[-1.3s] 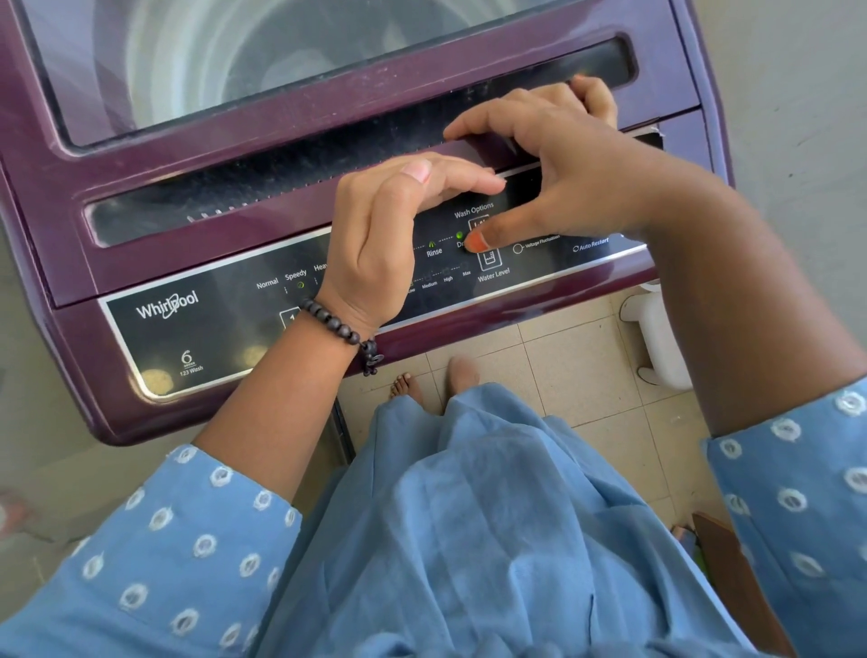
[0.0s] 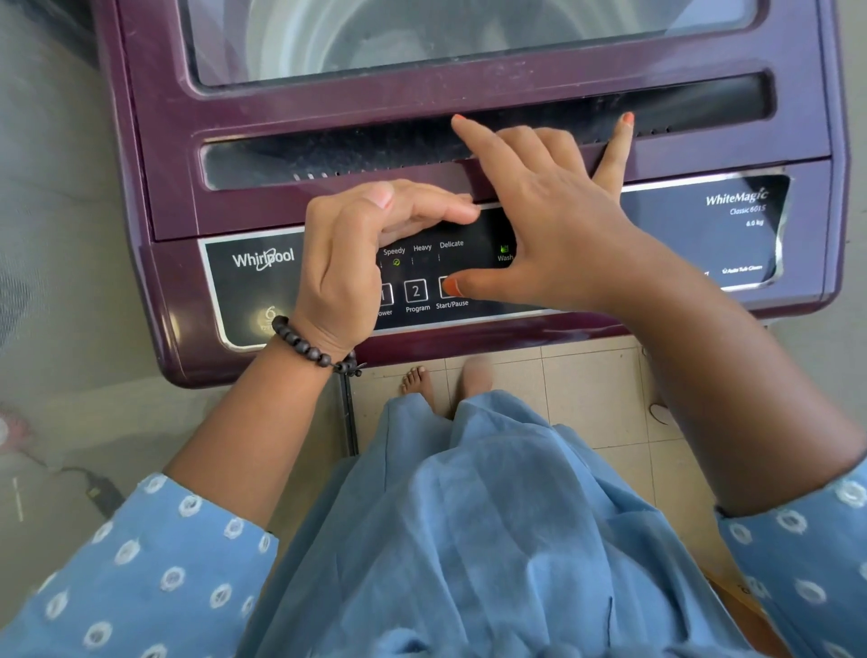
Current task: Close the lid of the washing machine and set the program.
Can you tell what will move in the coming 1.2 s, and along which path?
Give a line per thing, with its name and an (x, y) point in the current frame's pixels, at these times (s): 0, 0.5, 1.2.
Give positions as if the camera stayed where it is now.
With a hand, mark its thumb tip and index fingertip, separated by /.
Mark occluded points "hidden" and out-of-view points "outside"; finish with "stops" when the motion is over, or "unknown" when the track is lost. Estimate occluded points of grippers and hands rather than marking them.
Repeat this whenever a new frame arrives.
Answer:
right hand: (443, 278)/(464, 114) (445, 273)/(463, 120) (437, 308)/(453, 132)

